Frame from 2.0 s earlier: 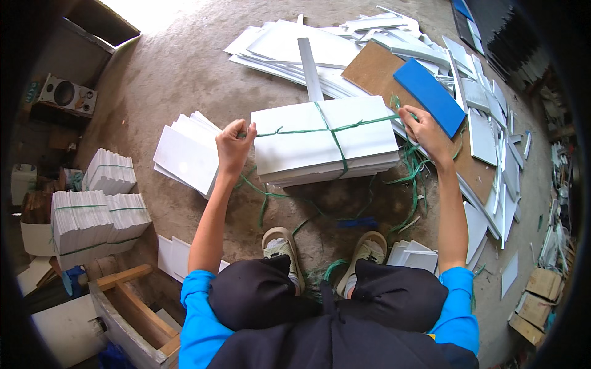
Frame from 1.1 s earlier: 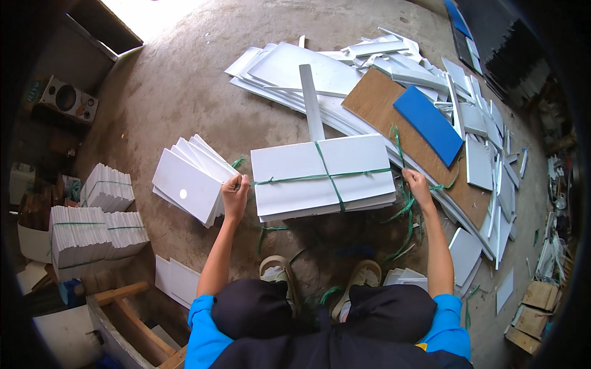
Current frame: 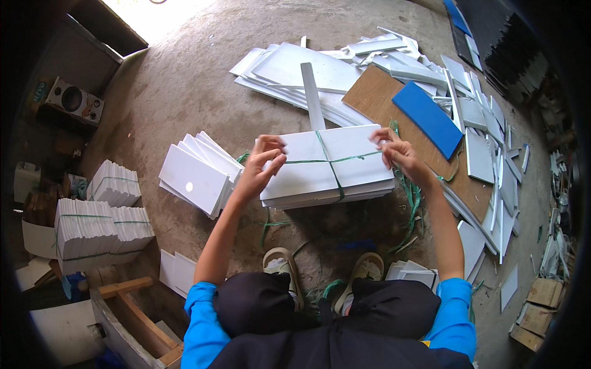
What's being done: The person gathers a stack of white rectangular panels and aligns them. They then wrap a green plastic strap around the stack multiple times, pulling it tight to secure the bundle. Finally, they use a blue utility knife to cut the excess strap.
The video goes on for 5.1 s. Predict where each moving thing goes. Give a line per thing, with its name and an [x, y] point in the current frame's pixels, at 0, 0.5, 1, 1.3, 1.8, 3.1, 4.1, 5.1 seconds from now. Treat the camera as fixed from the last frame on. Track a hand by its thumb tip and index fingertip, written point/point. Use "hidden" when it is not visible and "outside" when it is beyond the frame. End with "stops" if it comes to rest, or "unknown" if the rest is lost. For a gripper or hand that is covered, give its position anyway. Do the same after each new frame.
stack of white rectangular panels: [325, 166] [325, 166] [325, 166] [325, 166] [325, 166] [321, 168] [317, 151] [318, 164]
green plastic strap: [330, 161] [326, 162] [328, 166] [328, 163] [327, 164] [322, 151] [329, 153] [319, 162]
left hand: [285, 159]/[286, 164] [318, 167]/[305, 166] [312, 168]/[301, 167] [281, 173]/[276, 170] [267, 172]/[258, 173] [267, 193]/[273, 192] [278, 198]/[273, 194] [264, 141]/[259, 149]
right hand: [383, 153]/[384, 165] [346, 140]/[351, 155] [358, 148]/[367, 165] [379, 151]/[376, 163] [396, 157]/[401, 159] [383, 178]/[375, 174] [369, 193]/[374, 183] [376, 142]/[384, 154]

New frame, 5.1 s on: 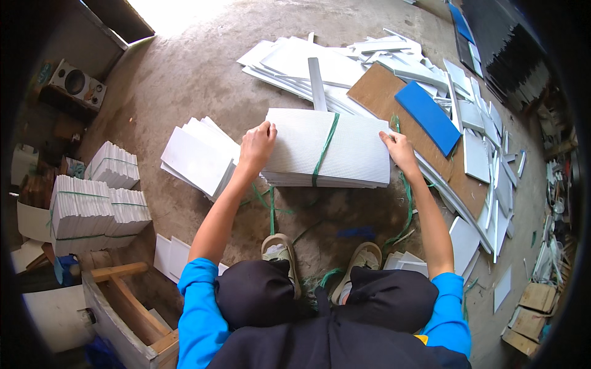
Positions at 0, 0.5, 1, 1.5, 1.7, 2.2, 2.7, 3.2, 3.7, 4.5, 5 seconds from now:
green plastic strap: [326, 148] [326, 146] [327, 139] [323, 136] [325, 137] [329, 138] [330, 136] [328, 140] [327, 140] [328, 137] [330, 131]
left hand: [275, 123]/[269, 131] [313, 120]/[304, 122] [324, 143]/[316, 139] [325, 138]/[320, 139] [324, 139]/[319, 139] [329, 141]/[324, 139] [324, 131]/[320, 137] [319, 131]/[317, 140] [316, 135]/[310, 139] [324, 138]/[320, 128] [318, 120]/[318, 125]
right hand: [382, 133]/[389, 145] [389, 112]/[391, 117] [345, 130]/[348, 133] [349, 135]/[345, 135] [350, 135]/[344, 135] [343, 136]/[343, 136] [334, 138]/[342, 130] [330, 140]/[339, 135] [330, 137]/[327, 137] [334, 140]/[343, 125] [344, 131]/[341, 135]

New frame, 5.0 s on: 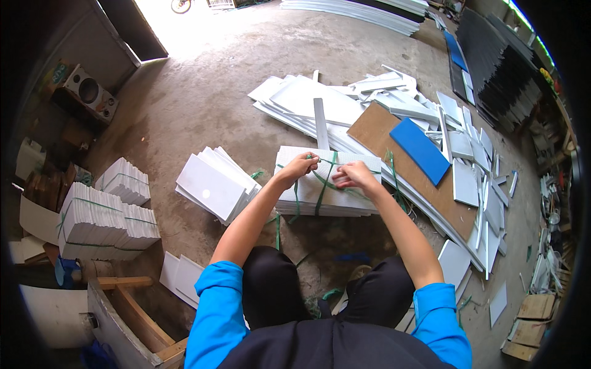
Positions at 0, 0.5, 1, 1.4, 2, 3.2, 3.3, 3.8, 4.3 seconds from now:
green plastic strap: [330, 168] [323, 169] [331, 185] [336, 169] [338, 169] [339, 165] [340, 164] [330, 168] [332, 168]
left hand: [319, 158]/[319, 163] [316, 152]/[320, 158] [319, 150]/[321, 145] [328, 167]/[328, 165] [333, 167]/[332, 162] [330, 172]/[329, 166] [329, 172]/[330, 162] [327, 168]/[321, 160] [331, 170]/[323, 165]
right hand: [341, 168]/[339, 171] [318, 176]/[325, 163] [375, 176]/[380, 172] [382, 149]/[379, 160] [407, 148]/[409, 160] [422, 148]/[416, 153] [423, 153]/[419, 155] [380, 161]/[385, 152] [338, 173]/[337, 161]

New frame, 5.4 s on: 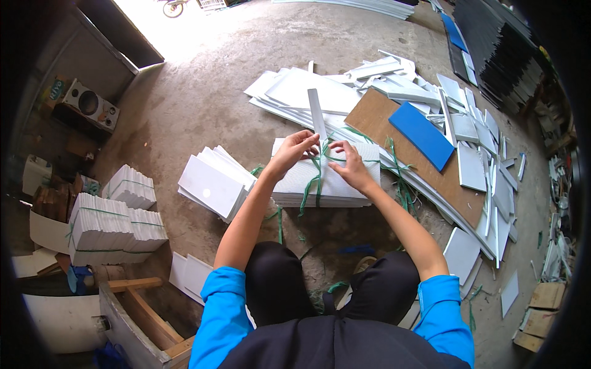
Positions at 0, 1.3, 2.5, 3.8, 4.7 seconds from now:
left hand: [318, 135]/[318, 145] [277, 130]/[264, 137] [316, 156]/[312, 149] [318, 150]/[317, 144] [318, 150]/[317, 144]
right hand: [330, 163]/[334, 146] [324, 153]/[325, 145] [327, 158]/[328, 152] [331, 149]/[332, 157] [331, 152]/[338, 150]

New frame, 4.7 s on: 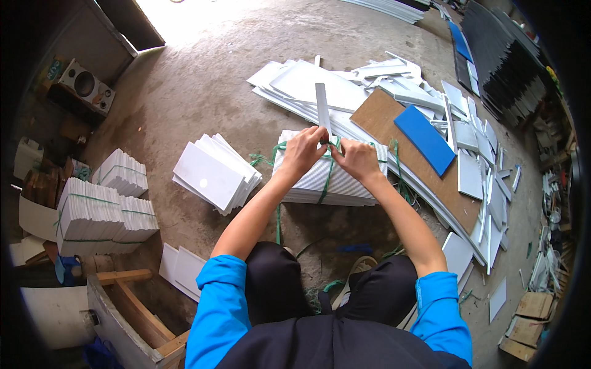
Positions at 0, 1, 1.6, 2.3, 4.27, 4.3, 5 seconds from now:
green plastic strap: [331, 150] [338, 153] [336, 149] [332, 149] [334, 161] stops
left hand: [327, 145]/[326, 139] [340, 148]/[341, 143] [336, 144]/[335, 137] [327, 140]/[322, 146] [319, 168]/[312, 163] [320, 168]/[312, 163] [325, 151]/[319, 155]
right hand: [339, 148]/[346, 148] [358, 141]/[358, 128] [436, 123]/[440, 123] [365, 123]/[355, 134] [363, 180]/[372, 173] [362, 180]/[371, 175] [347, 154]/[351, 163]

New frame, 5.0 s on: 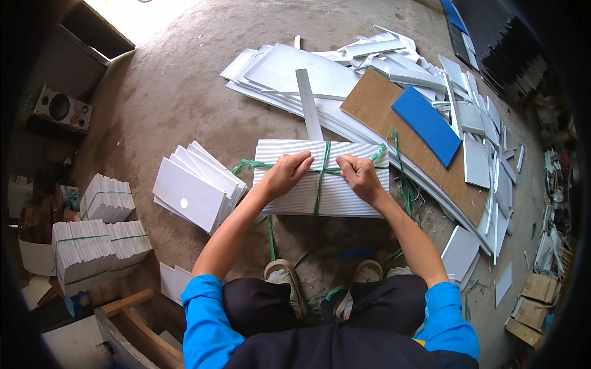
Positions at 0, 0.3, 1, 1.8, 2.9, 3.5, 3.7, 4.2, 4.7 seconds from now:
green plastic strap: [324, 171] [324, 168] [319, 167] [317, 164] [320, 158] [322, 164] stops
left hand: [311, 159]/[305, 164] [310, 155]/[303, 158] [315, 159]/[319, 160] [305, 162]/[300, 163] [307, 154]/[306, 152] [307, 160]/[303, 168] [285, 135]/[291, 149] [293, 169]/[283, 170] [303, 172]/[292, 172]
right hand: [339, 160]/[344, 170] [343, 164]/[345, 173] [337, 133]/[337, 117] [314, 160]/[303, 144] [435, 123]/[438, 125] [352, 135]/[337, 153] [353, 129]/[355, 153] [369, 148]/[371, 167] [359, 157]/[363, 165]

